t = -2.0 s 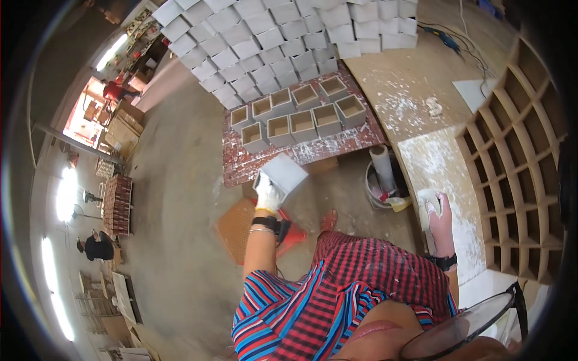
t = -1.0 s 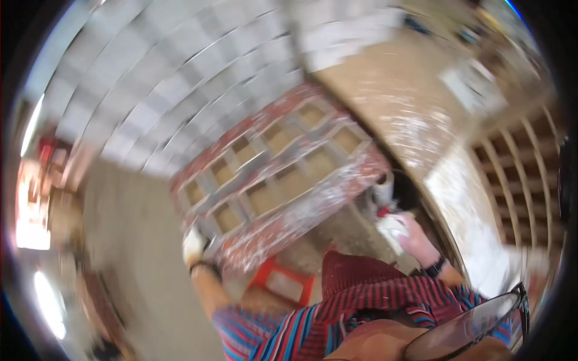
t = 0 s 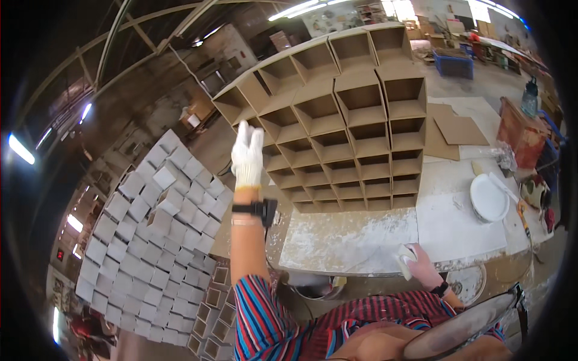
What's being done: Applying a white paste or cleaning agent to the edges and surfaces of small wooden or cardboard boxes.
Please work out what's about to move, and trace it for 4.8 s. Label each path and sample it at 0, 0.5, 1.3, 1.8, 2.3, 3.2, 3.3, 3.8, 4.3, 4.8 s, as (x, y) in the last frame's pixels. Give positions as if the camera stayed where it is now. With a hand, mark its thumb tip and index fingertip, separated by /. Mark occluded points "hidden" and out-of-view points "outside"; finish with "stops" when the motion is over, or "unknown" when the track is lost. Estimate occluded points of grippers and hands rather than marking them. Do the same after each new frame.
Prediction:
brown fiberboard box: (241, 99) (239, 90) (413, 226) (433, 234) (430, 233) (429, 232) stops
white wiping rag: (406, 260) (440, 258) (459, 220) (458, 208) (424, 219) (419, 222) (421, 220) (439, 214) (442, 229) (434, 241)
left hand: (260, 133)/(248, 125) (246, 87)/(238, 92) (390, 224)/(395, 218) (420, 230)/(423, 229) (416, 229)/(415, 225) (414, 229)/(416, 226) (413, 228)/(414, 225) (411, 231)/(412, 229) (407, 230)/(409, 232) (410, 226)/(412, 223)
right hand: (404, 259)/(403, 248) (442, 257)/(443, 247) (458, 216)/(461, 209) (457, 214)/(460, 201) (425, 222)/(425, 211) (422, 229)/(421, 219) (423, 222)/(422, 212) (437, 213)/(435, 205) (441, 230)/(445, 221) (436, 249)/(437, 236)

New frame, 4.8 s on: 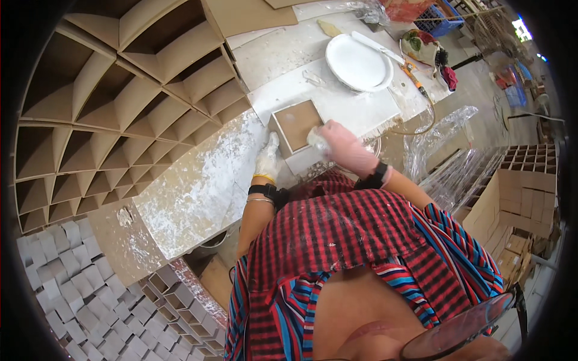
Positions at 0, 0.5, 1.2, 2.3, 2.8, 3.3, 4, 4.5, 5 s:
white wiping rag: (318, 140) (307, 112) (281, 120) (306, 126) (308, 129) (316, 96) (333, 128) (329, 128) (317, 117)
right hand: (325, 148)/(319, 132) (315, 118)/(308, 107) (285, 116)/(290, 110) (314, 133)/(300, 129) (317, 129)/(304, 121) (318, 100)/(316, 97) (339, 128)/(332, 124) (334, 126)/(324, 121) (328, 128)/(323, 124)

